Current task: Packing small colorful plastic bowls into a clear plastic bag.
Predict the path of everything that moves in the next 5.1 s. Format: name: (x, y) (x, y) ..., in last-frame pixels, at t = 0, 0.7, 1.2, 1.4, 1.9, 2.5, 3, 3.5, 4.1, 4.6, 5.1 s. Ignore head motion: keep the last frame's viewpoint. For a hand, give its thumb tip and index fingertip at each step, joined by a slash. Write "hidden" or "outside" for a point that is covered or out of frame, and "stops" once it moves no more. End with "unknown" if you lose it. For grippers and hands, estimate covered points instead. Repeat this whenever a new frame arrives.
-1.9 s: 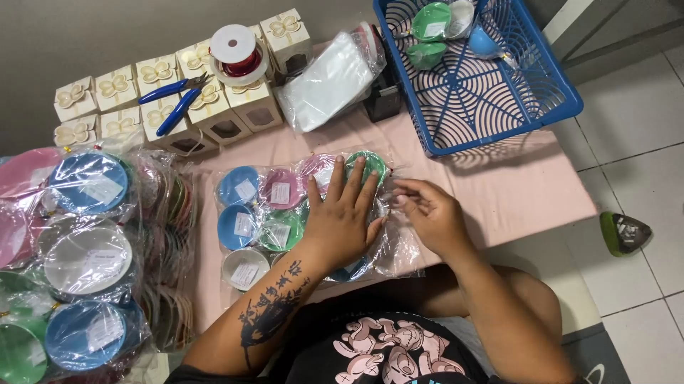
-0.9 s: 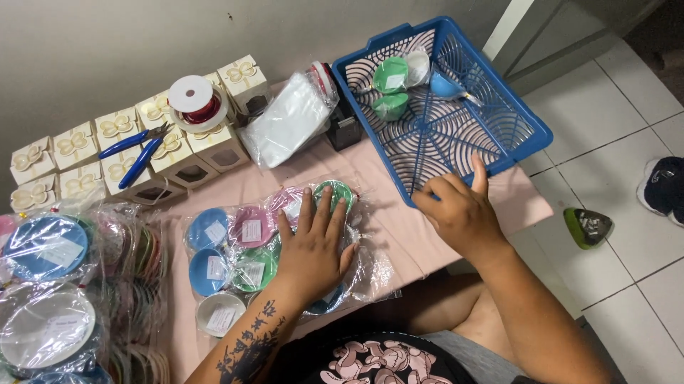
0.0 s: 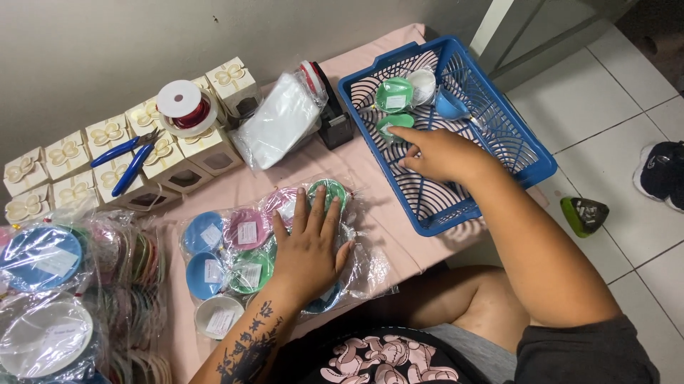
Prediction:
small wrapped green bowl: (394, 126) (391, 138) (383, 135) (383, 134) (401, 131) (374, 259) (356, 268) (358, 269) (375, 265) stops
right hand: (405, 164)/(394, 133) (398, 166)/(395, 158) (403, 173)/(384, 150) (400, 174)/(388, 160) (405, 144)/(424, 148) (390, 263)/(403, 273) (374, 265)/(365, 255) (379, 264)/(370, 255) (475, 131)/(473, 106) (462, 138)/(456, 129) (477, 132)/(469, 125)

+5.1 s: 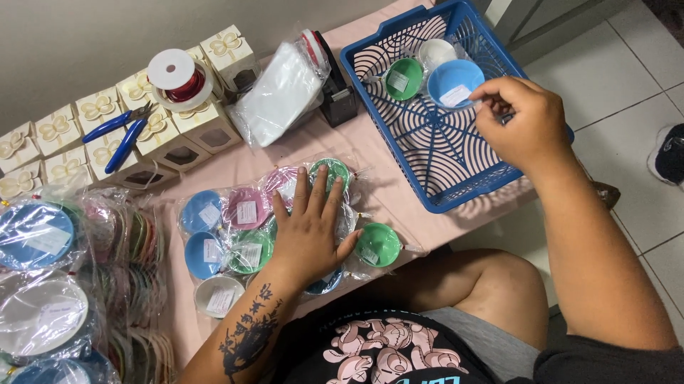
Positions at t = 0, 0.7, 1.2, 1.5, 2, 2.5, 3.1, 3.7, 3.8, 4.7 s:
small wrapped blue bowl: (455, 84) (382, 244) (379, 248) (368, 245) (365, 255) (359, 257) (359, 265) (360, 272) (356, 274) hidden
clear bag of colorful bowls: (274, 237) (274, 237) (274, 237) (274, 237) (274, 237) (274, 237) (284, 231) (289, 238) (292, 232) (278, 227)
left hand: (358, 229)/(336, 178) (357, 229)/(335, 181) (358, 228)/(335, 181) (363, 236)/(336, 180) (363, 238)/(336, 180) (365, 236)/(336, 180) (354, 223)/(346, 182) (300, 280)/(261, 244) (298, 272)/(266, 234) (331, 242)/(310, 202)
right hand: (488, 107)/(480, 99) (412, 245)/(402, 244) (406, 249)/(401, 250) (397, 246)/(392, 250) (379, 244)/(366, 226) (378, 245)/(375, 234) (369, 246)/(371, 238) (377, 244)/(376, 255) (376, 248)/(375, 258) (339, 289)/(341, 280)

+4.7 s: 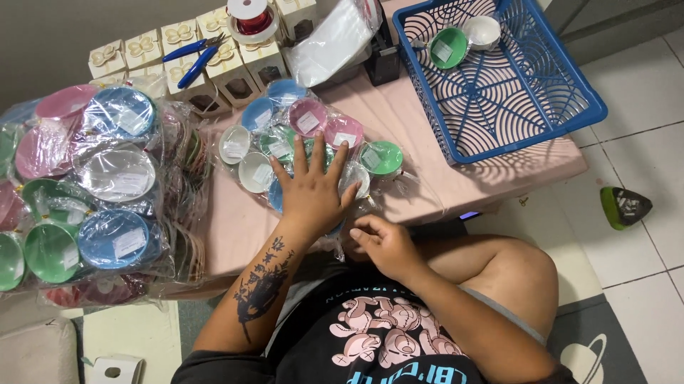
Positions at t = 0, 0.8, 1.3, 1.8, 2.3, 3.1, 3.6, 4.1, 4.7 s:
left hand: (355, 183)/(343, 145) (378, 182)/(373, 140) (369, 181)/(371, 146) (364, 172)/(372, 157) (366, 173)/(373, 163) (332, 142)/(311, 106) (346, 274)/(343, 209) (369, 189)/(372, 151) (370, 183)/(370, 148)
right hand: (353, 232)/(356, 227) (388, 176)/(390, 168) (386, 172)/(388, 162) (378, 173)/(378, 167) (375, 171)/(375, 165) (376, 171)/(378, 160) (388, 186)/(387, 170) (397, 171)/(385, 154) (387, 166)/(389, 155)

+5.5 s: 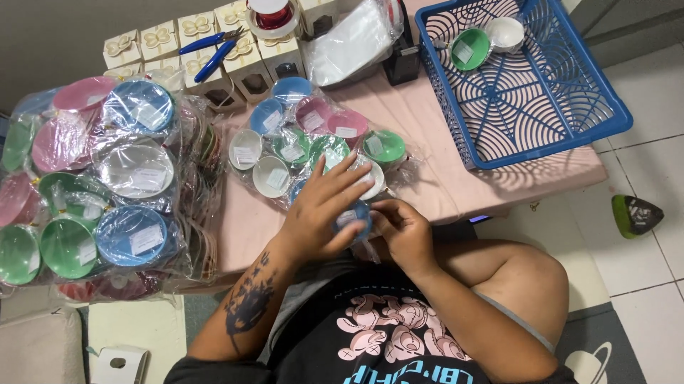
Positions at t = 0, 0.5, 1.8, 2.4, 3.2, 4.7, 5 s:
left hand: (367, 227)/(376, 181) (353, 229)/(366, 201) (374, 249)/(367, 195) (375, 173)/(358, 127) (373, 169)/(376, 137) (353, 222)/(368, 185) (353, 225)/(368, 186)
right hand: (372, 215)/(373, 206) (365, 212)/(365, 206) (379, 192)/(377, 182) (403, 162)/(405, 142) (345, 267)/(351, 231) (408, 231)/(400, 233) (450, 224)/(441, 224)

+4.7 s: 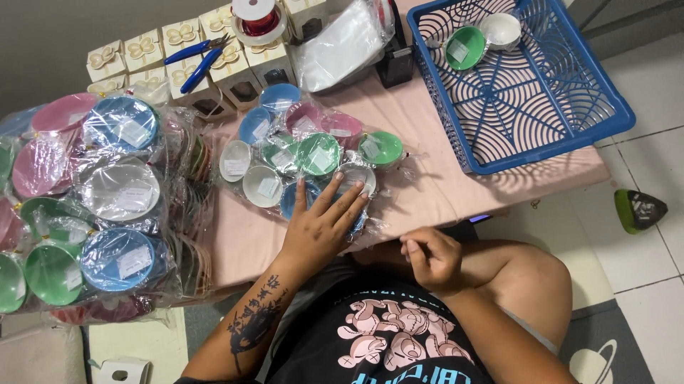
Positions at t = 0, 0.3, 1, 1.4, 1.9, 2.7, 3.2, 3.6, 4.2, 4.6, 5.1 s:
small wrapped green bowl: (465, 48) (465, 48) (465, 48) (465, 48) (465, 48) (465, 48) (465, 48) (476, 54) (496, 65) (439, 194) (405, 208)
left hand: (353, 229)/(366, 192) (352, 232)/(367, 193) (352, 231)/(364, 195) (352, 233)/(364, 197) (360, 237)/(376, 200) (370, 227)/(381, 187) (372, 233)/(377, 189) (371, 231)/(377, 189) (377, 234)/(368, 185) (367, 233)/(350, 215) (377, 221)/(364, 215)
right hand: (409, 239)/(401, 240) (453, 225)/(443, 225) (455, 219)/(454, 204) (494, 234)/(500, 218) (435, 251)/(426, 218) (375, 218)/(373, 220) (484, 82)/(474, 72) (458, 61)/(453, 58) (529, 52)/(537, 44) (471, 193)/(481, 192) (427, 207)/(440, 216)

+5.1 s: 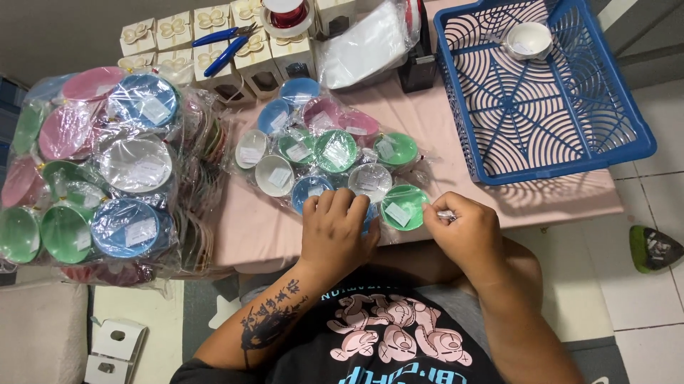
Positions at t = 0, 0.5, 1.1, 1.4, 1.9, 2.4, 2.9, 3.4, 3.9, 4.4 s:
small wrapped green bowl: (405, 207) (387, 188) (360, 173) (370, 173) hidden hidden hidden hidden hidden hidden
left hand: (376, 215)/(363, 207) (367, 195)/(367, 198) (378, 204)/(374, 198) (378, 180)/(378, 137) (375, 177)/(381, 140) (376, 178)/(382, 141) (378, 175)/(376, 133) (381, 162)/(371, 137) (390, 160)/(398, 133) (385, 161)/(397, 142)
right hand: (427, 209)/(439, 220) (405, 191)/(413, 203) (379, 193)/(381, 192) (383, 190)/(387, 171) (378, 186)/(378, 169) (379, 190)/(381, 185) (388, 189)/(383, 182) (425, 164)/(431, 151) (411, 160)/(412, 152) (408, 175)/(418, 151)

